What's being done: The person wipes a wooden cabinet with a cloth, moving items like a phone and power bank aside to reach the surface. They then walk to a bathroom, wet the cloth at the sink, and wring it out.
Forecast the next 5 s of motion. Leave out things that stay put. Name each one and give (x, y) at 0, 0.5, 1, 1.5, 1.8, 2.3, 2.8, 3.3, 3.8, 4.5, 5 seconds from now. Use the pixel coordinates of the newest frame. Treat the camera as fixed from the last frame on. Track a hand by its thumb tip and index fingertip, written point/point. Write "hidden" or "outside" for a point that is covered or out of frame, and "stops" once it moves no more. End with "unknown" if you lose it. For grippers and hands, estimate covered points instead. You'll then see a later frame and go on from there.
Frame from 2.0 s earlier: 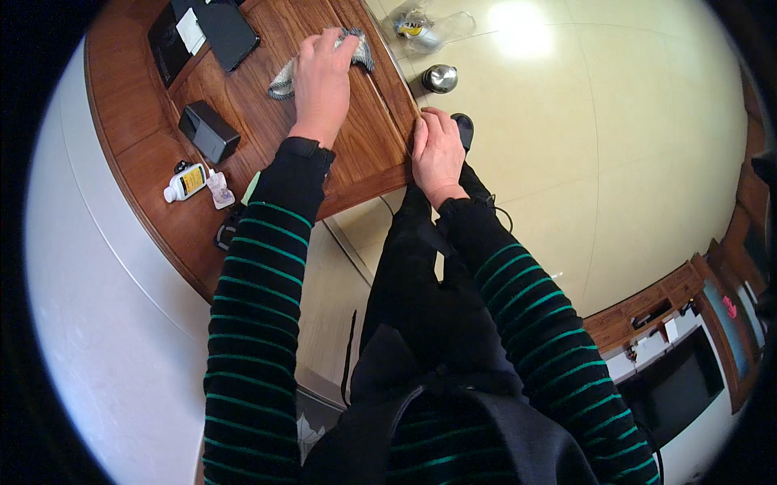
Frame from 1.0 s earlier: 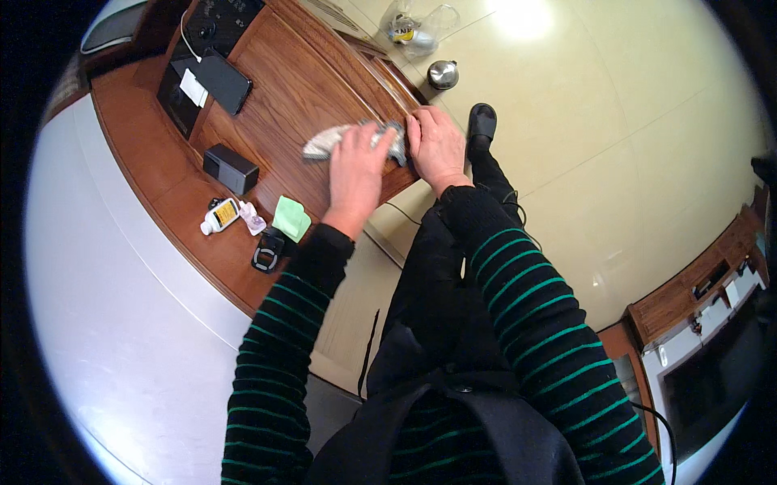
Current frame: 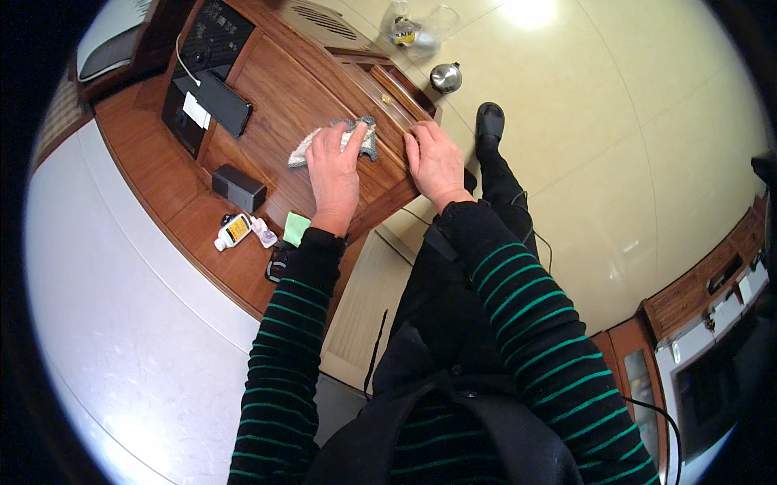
white cloth with gray trim: (336, 142) (371, 188) (367, 186) (372, 181) (371, 183) (370, 182) (368, 183) (368, 186) (370, 186) (372, 152) (347, 113)
left hand: (348, 151)/(361, 126) (408, 196)/(406, 173) (397, 165)/(376, 178) (397, 160)/(380, 173) (397, 159)/(379, 172) (397, 158)/(380, 170) (395, 158)/(377, 171) (394, 158)/(375, 174) (394, 161)/(377, 176) (376, 139)/(361, 140) (360, 122)/(344, 106)
right hand: (406, 137)/(414, 135) (414, 134)/(417, 132) (421, 135)/(423, 131) (440, 133)/(407, 119) (450, 135)/(401, 134) (428, 114)/(386, 120) (411, 118)/(382, 117) (407, 119)/(385, 122) (452, 159)/(414, 152) (543, 156)/(513, 140) (555, 151)/(537, 138)

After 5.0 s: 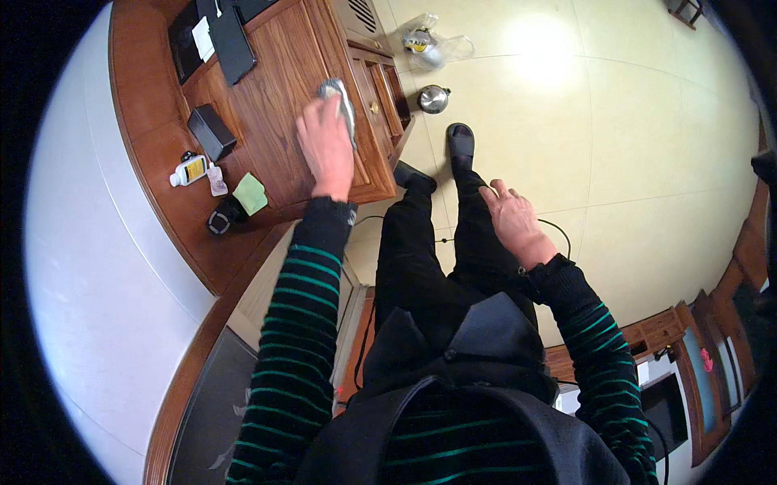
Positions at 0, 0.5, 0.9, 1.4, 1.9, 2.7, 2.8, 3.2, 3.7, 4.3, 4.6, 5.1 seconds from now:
white cloth with gray trim: (336, 107) (357, 162) (332, 88) (378, 224) (352, 179) (336, 45) (323, 23) outside (300, 1) (326, 25) (377, 140) (453, 149)
left hand: (344, 119)/(337, 100) (360, 175)/(358, 153) (337, 114)/(343, 92) (371, 218)/(371, 198) (353, 197)/(338, 168) (363, 69)/(358, 58) (350, 45)/(340, 34) outside (310, 19)/outside (325, 55)/(329, 36) (370, 167)/(379, 155) (442, 149)/(452, 129)
right hand: (496, 207)/(486, 190) (501, 209)/(493, 194) (480, 220)/(474, 205) (389, 246)/(383, 209) (400, 215)/(402, 189) (510, 210)/(514, 197) (521, 210)/(525, 198) (534, 216)/(535, 209) (528, 212)/(528, 204) (506, 245)/(507, 238) (493, 227)/(495, 217) (462, 145)/(445, 131)

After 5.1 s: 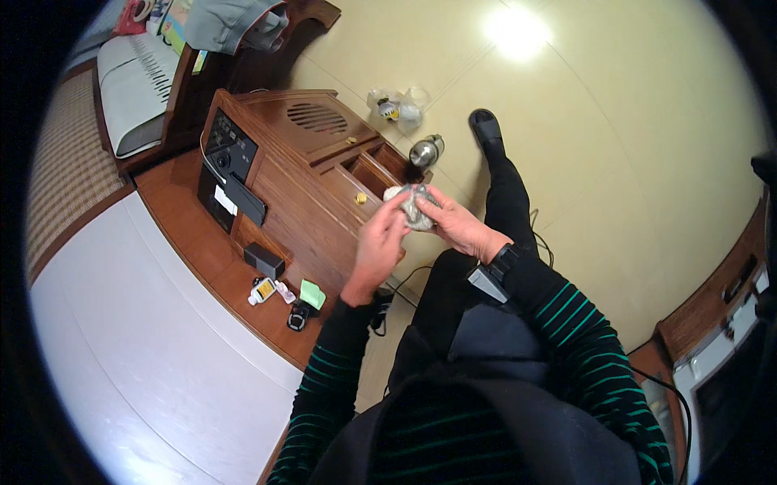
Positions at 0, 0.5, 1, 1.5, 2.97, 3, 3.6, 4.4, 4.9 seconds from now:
white cloth with gray trim: (412, 206) (343, 153) (269, 126) (264, 118) (291, 93) (295, 94) (351, 116) (331, 109) (347, 117)
left hand: (397, 213)/(400, 192) (325, 203)/(273, 155) (336, 213)/(266, 162) (338, 214)/(267, 165) unknown
right hand: (416, 199)/(405, 193) (351, 160)/(346, 152) (270, 144)/(268, 130) (264, 137)/(262, 123) (282, 107)/(284, 97) (287, 105)/(290, 96) (333, 124)/(332, 120) (315, 118)/(321, 121) (337, 130)/(339, 125)

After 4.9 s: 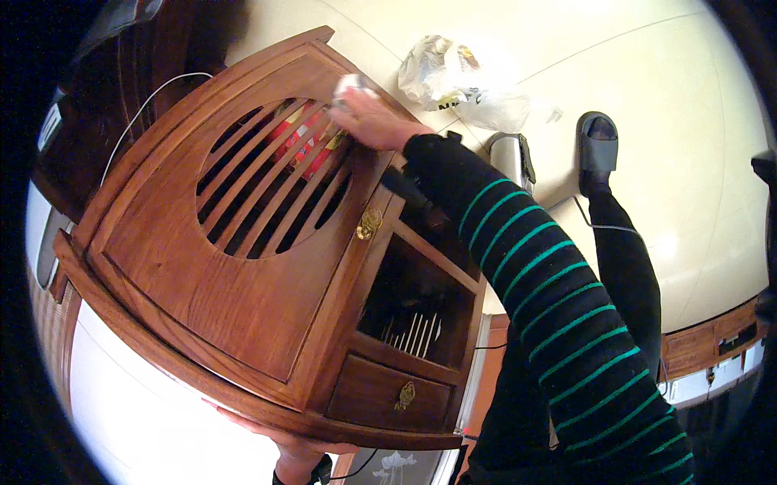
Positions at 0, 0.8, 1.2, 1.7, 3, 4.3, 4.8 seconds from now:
white cloth with gray trim: (352, 93) (408, 130) (400, 161) (388, 204) (403, 219) (297, 315) (415, 241)
right hand: (335, 129)/(338, 109) (379, 154)/(371, 135) (377, 184)/(371, 158) (386, 235)/(378, 208) (350, 229)/(346, 198) (318, 359)/(294, 329) (427, 279)/(408, 258)

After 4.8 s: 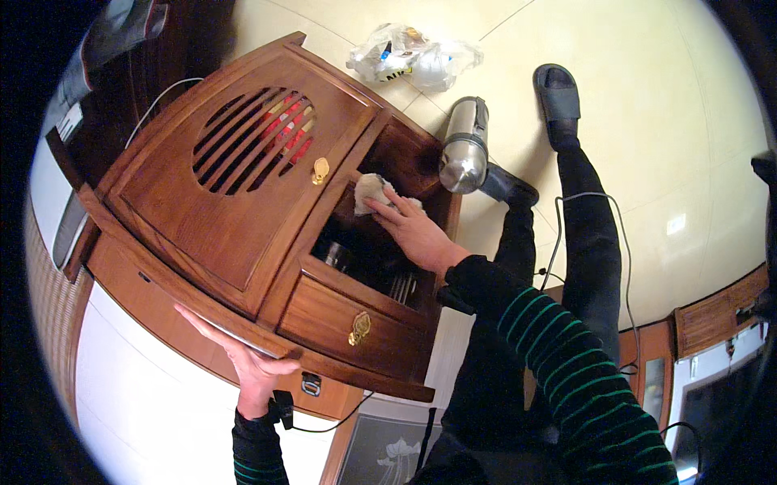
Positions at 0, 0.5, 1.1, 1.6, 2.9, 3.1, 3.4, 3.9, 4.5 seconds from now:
white cloth with gray trim: (381, 196) (430, 255) (342, 242) (431, 339) hidden hidden hidden hidden hidden
left hand: (302, 366)/(180, 311) (306, 338)/(187, 299) (300, 301)/(189, 271) (281, 286)/(191, 260) unknown
right hand: (396, 232)/(377, 213) (444, 266)/(430, 261) (356, 252)/(348, 243) (431, 342)/(426, 325) unknown

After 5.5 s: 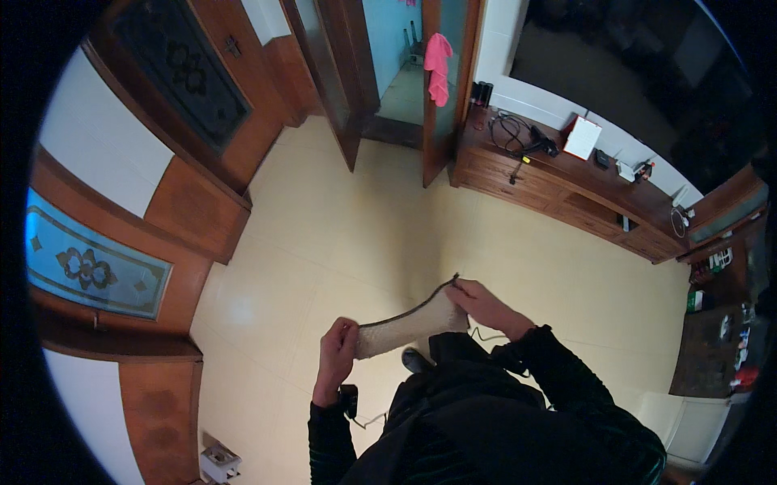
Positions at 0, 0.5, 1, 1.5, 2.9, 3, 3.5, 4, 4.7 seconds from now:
white cloth with gray trim: (410, 324) (372, 200) (351, 121) (352, 84) (412, 28) (421, 26) (449, 17) (466, 6) outside
left hand: (352, 325)/(356, 329) (355, 207)/(361, 206) (333, 116)/(340, 117) (356, 82)/(350, 85) (398, 29)/(396, 34) (408, 27)/(407, 31) (435, 16)/(439, 18) (451, 5)/(455, 4) outside
right hand: (446, 288)/(442, 292) (394, 186)/(390, 191) (369, 119)/(370, 128) (349, 74)/(355, 86) (426, 20)/(425, 26) (436, 19)/(435, 23) (463, 18)/(465, 20) (479, 8)/(482, 8) outside

